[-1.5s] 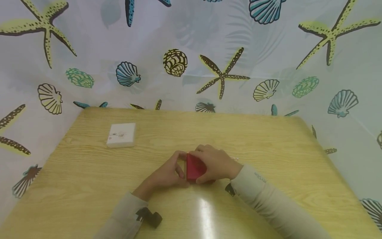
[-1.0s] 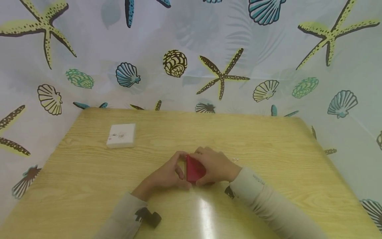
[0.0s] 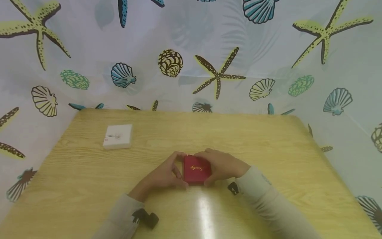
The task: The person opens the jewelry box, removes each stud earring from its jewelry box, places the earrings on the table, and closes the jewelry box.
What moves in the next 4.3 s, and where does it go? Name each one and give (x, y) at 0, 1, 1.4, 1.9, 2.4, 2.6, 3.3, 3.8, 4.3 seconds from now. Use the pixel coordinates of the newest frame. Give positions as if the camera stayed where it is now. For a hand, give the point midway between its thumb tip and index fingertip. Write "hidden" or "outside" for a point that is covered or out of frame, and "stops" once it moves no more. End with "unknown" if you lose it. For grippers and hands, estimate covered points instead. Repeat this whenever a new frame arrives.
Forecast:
red jewelry box: (196, 169) (195, 170) (199, 167) (212, 158) (226, 145) (230, 144) (237, 143) stops
left hand: (189, 167) (189, 167) (189, 166) (186, 164) (176, 158) (171, 154) (145, 139) (126, 130) (117, 133)
right hand: (200, 168) (195, 168) (198, 165) (209, 154) (225, 142) (228, 140) (234, 140) stops

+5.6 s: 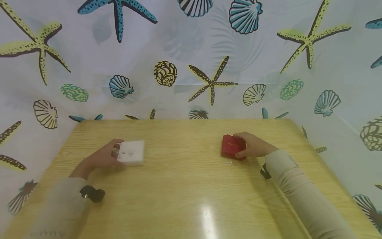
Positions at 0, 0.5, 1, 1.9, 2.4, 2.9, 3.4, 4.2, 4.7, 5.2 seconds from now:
white jewelry box lid with flower print: (131, 151) (148, 159) (159, 163) (176, 168) (184, 171) (191, 173) stops
white jewelry box base with black insert: (131, 163) (148, 171) (159, 175) (177, 181) (183, 185) (191, 187) stops
left hand: (130, 151) (146, 157) (154, 162) (167, 168) (174, 171) (182, 172) stops
right hand: (233, 144) (228, 143) (217, 148) (202, 160) (195, 164) (190, 170) stops

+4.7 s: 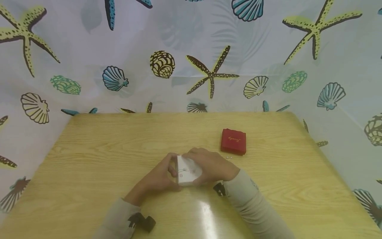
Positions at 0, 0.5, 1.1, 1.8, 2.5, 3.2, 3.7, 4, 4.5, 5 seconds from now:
white jewelry box lid with flower print: (190, 169) (190, 168) (196, 145) (205, 138) stops
white jewelry box base with black insert: (190, 184) (190, 183) (192, 172) stops
small silver stud earring: hidden hidden (195, 177) (195, 177) (195, 177) (195, 177) (194, 176) (194, 176) (194, 176) (206, 161)
right hand: (187, 167) (188, 166) (195, 146) (203, 138) (196, 141) (198, 173) (196, 174) (196, 174) (196, 173) (208, 161)

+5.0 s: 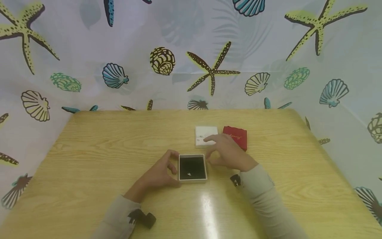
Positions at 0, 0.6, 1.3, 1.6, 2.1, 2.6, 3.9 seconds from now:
small silver stud earring: (207, 159) (217, 156) (218, 156) hidden hidden hidden hidden
right hand: (209, 159) (220, 155) (221, 154) (215, 150) (193, 169) (191, 172) (190, 172)

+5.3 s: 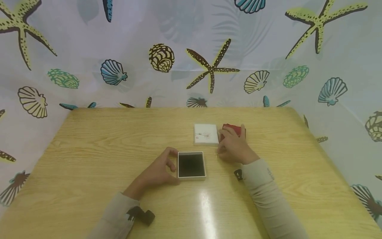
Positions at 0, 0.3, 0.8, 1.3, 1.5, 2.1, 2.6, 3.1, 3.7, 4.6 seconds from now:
white jewelry box lid with flower print: (206, 133) (206, 133) (206, 133) (203, 134) (203, 134) (203, 133) (197, 135) (189, 158) (189, 162) (189, 164)
white jewelry box base with black insert: (192, 165) (192, 165) (192, 165) (192, 165) (192, 165) (192, 165) (192, 165) (191, 175) (189, 177) (189, 178)
right hand: (220, 153) (218, 145) (208, 134) (201, 135) (199, 134) (199, 133) (193, 136) (186, 157) (186, 161) (187, 162)

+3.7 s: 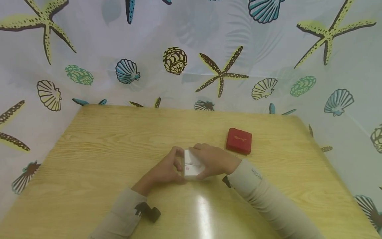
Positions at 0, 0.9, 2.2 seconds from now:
white jewelry box lid with flower print: (196, 163) (196, 165) (211, 135)
white jewelry box base with black insert: (196, 177) (195, 178) (210, 146)
left hand: (187, 164) (189, 163) (202, 135)
right hand: (193, 162) (194, 163) (217, 137)

